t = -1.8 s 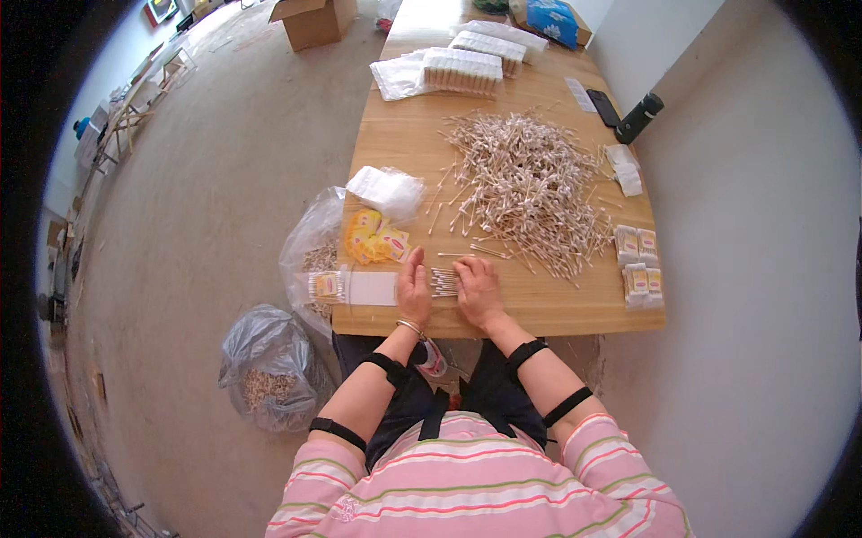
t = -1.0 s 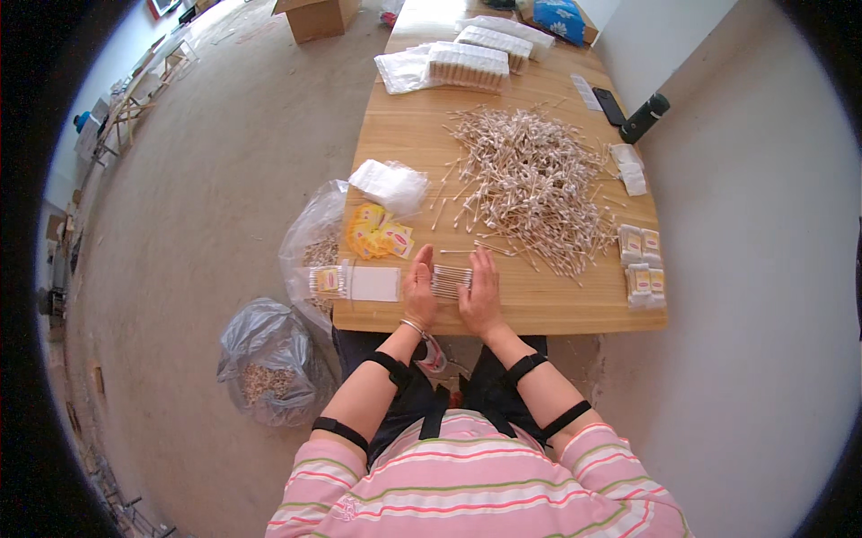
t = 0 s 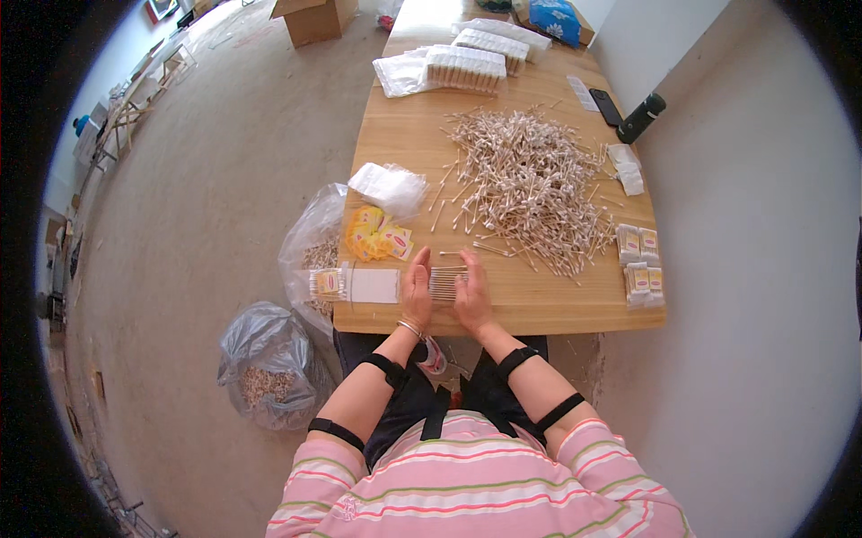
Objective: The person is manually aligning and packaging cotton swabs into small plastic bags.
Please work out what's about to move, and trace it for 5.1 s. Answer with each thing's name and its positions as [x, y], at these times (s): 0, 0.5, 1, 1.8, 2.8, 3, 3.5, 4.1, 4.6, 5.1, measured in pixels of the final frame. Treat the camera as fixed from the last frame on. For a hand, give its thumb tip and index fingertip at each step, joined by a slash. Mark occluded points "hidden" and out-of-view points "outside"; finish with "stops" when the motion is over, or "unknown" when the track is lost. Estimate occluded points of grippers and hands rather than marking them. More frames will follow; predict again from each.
left hand: [419, 262]/[425, 248] [417, 263]/[423, 249] [418, 263]/[425, 251] [445, 324]/[442, 293] [448, 313]/[441, 285] [448, 308]/[440, 281] [450, 303]/[439, 277] [444, 300]/[438, 268] [437, 301]/[433, 270] [420, 275]/[416, 254]
right hand: [457, 278]/[462, 251] [455, 282]/[460, 255] [439, 313]/[461, 270] [443, 315]/[460, 268] unknown

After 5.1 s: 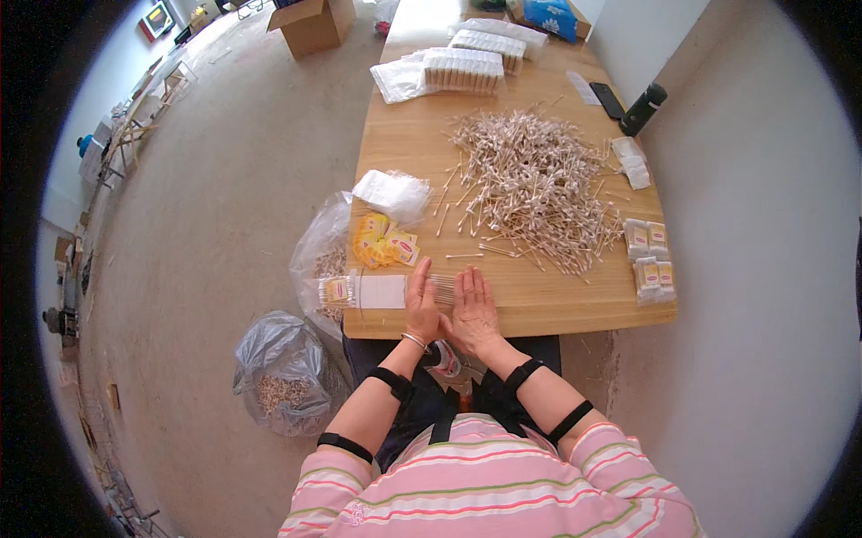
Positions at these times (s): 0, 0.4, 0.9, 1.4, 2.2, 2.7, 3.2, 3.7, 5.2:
bunch of cotton swabs: [447, 291] [441, 290] [440, 289] [443, 288] [436, 290] [398, 293] [392, 288] [376, 292] [366, 291]
left hand: [430, 278]/[425, 258] [421, 275]/[422, 257] [422, 275]/[422, 256] [414, 269]/[419, 254] [408, 270]/[421, 257] [370, 275]/[387, 262] [382, 274]/[399, 261] [347, 281]/[365, 267] [330, 276]/[342, 270]
right hand: [439, 317]/[462, 274] [435, 318]/[455, 274] [438, 316]/[453, 273] [452, 285]/[465, 252] [429, 314]/[448, 271] [395, 309]/[414, 273] [391, 307]/[407, 271] [374, 316]/[390, 279] [357, 319]/[372, 278]

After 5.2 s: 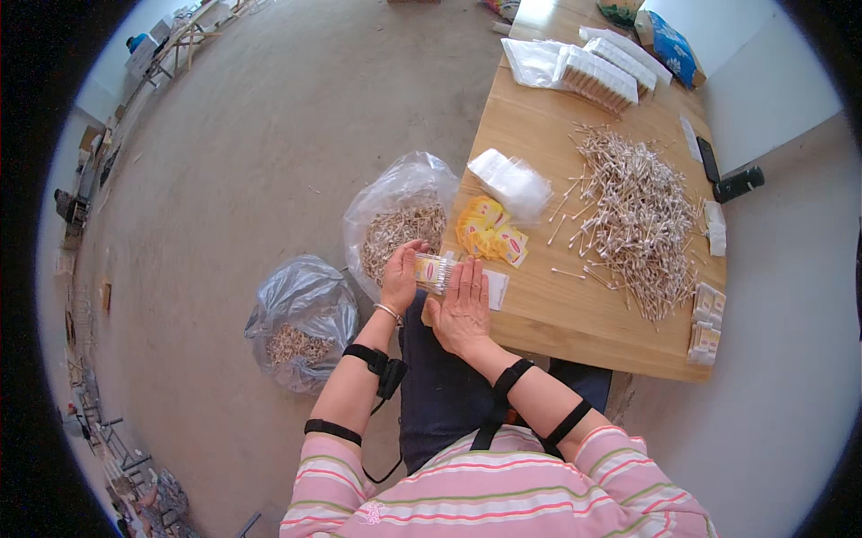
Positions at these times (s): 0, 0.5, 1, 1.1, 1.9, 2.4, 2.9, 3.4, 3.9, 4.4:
bunch of cotton swabs: hidden hidden hidden hidden hidden hidden hidden [547, 287] [542, 287] [559, 307]
left hand: [411, 247]/[421, 243] [401, 242]/[418, 237] [416, 249]/[422, 240] [409, 250]/[408, 241] [555, 238]/[554, 209] [561, 249]/[560, 237] [538, 283]/[533, 273] [535, 293]/[537, 288] [538, 307]/[547, 298] [545, 310]/[553, 299]
right hand: [429, 302]/[461, 264] [454, 274]/[469, 247] [431, 267]/[438, 245] [447, 270]/[452, 246] [563, 305]/[568, 295] [557, 302]/[565, 286] [563, 297]/[569, 289] [567, 285]/[574, 280] [548, 282]/[548, 280] [595, 296]/[589, 285]

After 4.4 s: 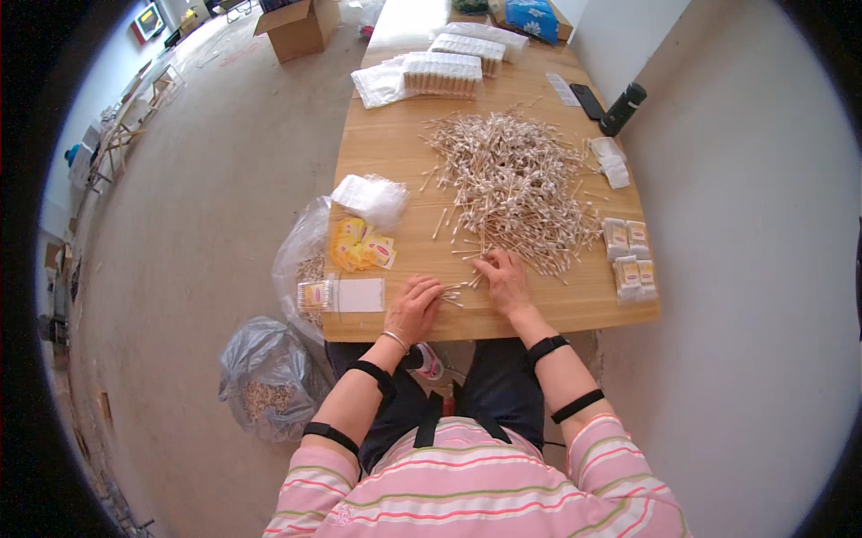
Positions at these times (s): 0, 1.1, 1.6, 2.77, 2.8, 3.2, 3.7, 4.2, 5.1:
bunch of cotton swabs: [450, 293] [447, 288] [445, 289] [443, 285] [444, 282] [444, 282] [424, 288] [424, 290] [434, 286]
left hand: [438, 301]/[441, 288] [438, 299]/[435, 277] [438, 300]/[435, 284] [455, 314]/[438, 272] [455, 310]/[437, 268] [455, 306]/[434, 265] [401, 279]/[399, 261] [396, 275]/[399, 260] [411, 273]/[412, 256]
right hand: [489, 273]/[479, 264] [462, 255]/[467, 250] [444, 262]/[452, 262] [474, 278]/[477, 258] [474, 279]/[476, 259] [470, 283]/[473, 260] [421, 316]/[435, 271] [423, 315]/[433, 274] [448, 276]/[452, 248]

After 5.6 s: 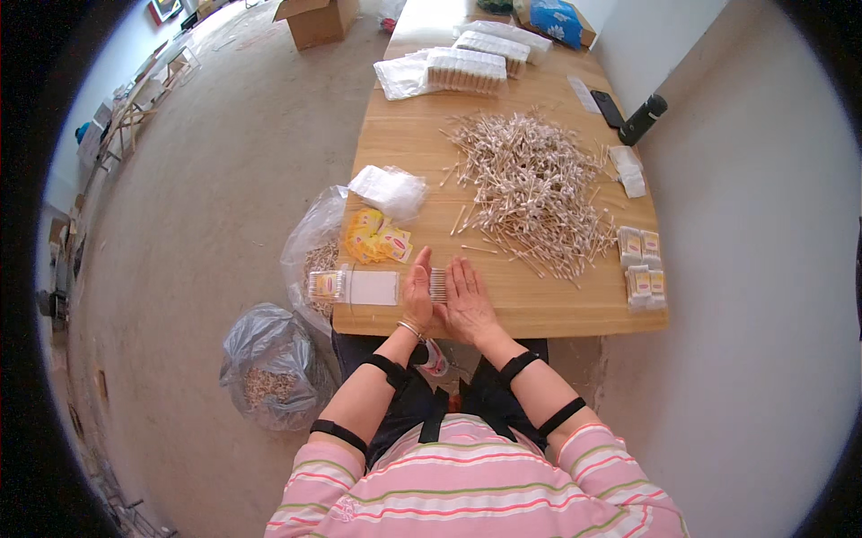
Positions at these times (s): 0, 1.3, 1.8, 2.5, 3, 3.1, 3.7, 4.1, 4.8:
left hand: [415, 264]/[424, 249] [411, 262]/[423, 248] [441, 301]/[436, 275] [453, 325]/[444, 291] [454, 321]/[442, 286] [455, 321]/[442, 286] [457, 311]/[444, 279] [456, 305]/[442, 274] [455, 297]/[441, 270]
right hand: [438, 299]/[450, 264] [469, 275]/[477, 247] [439, 315]/[459, 267] [443, 314]/[459, 265] unknown

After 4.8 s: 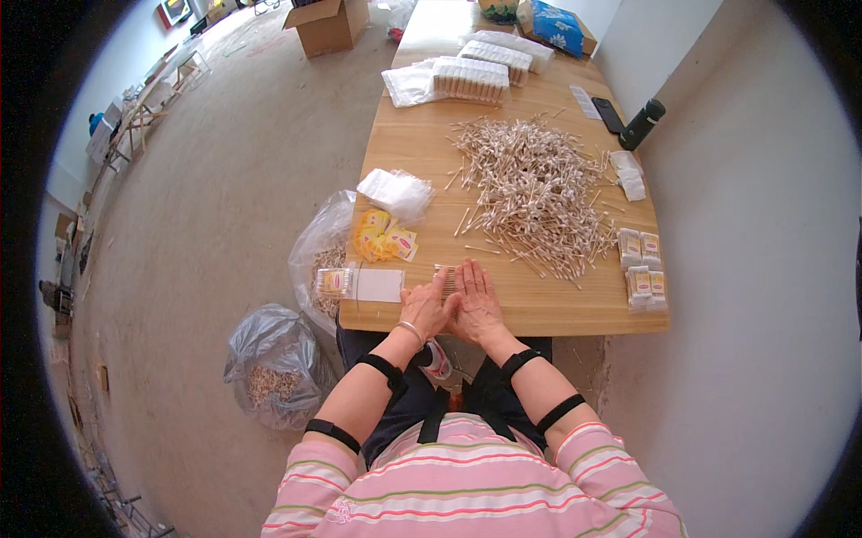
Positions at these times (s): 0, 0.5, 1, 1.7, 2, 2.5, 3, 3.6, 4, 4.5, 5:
bunch of cotton swabs: [450, 281] [447, 282] [443, 289] [395, 286] [385, 287] [387, 285] [372, 285] [367, 285] [367, 283] hidden hidden
small plastic swab bag with yellow label: [333, 281] [333, 281] [333, 281] [333, 281] [333, 281] [333, 281] [352, 287] [351, 286] [349, 284] [346, 285] [336, 283]
left hand: [457, 297]/[444, 271] [442, 274]/[437, 263] [426, 269]/[427, 256] [375, 269]/[386, 258] [361, 269]/[374, 261] [369, 269]/[378, 261] [335, 275]/[330, 262] [334, 274]/[341, 264] [327, 268]/[336, 259] [332, 268]/[345, 261] [321, 282]/[323, 279]
right hand: [448, 307]/[460, 266] [439, 314]/[460, 268] [434, 311]/[458, 269] [387, 308]/[407, 272] unknown

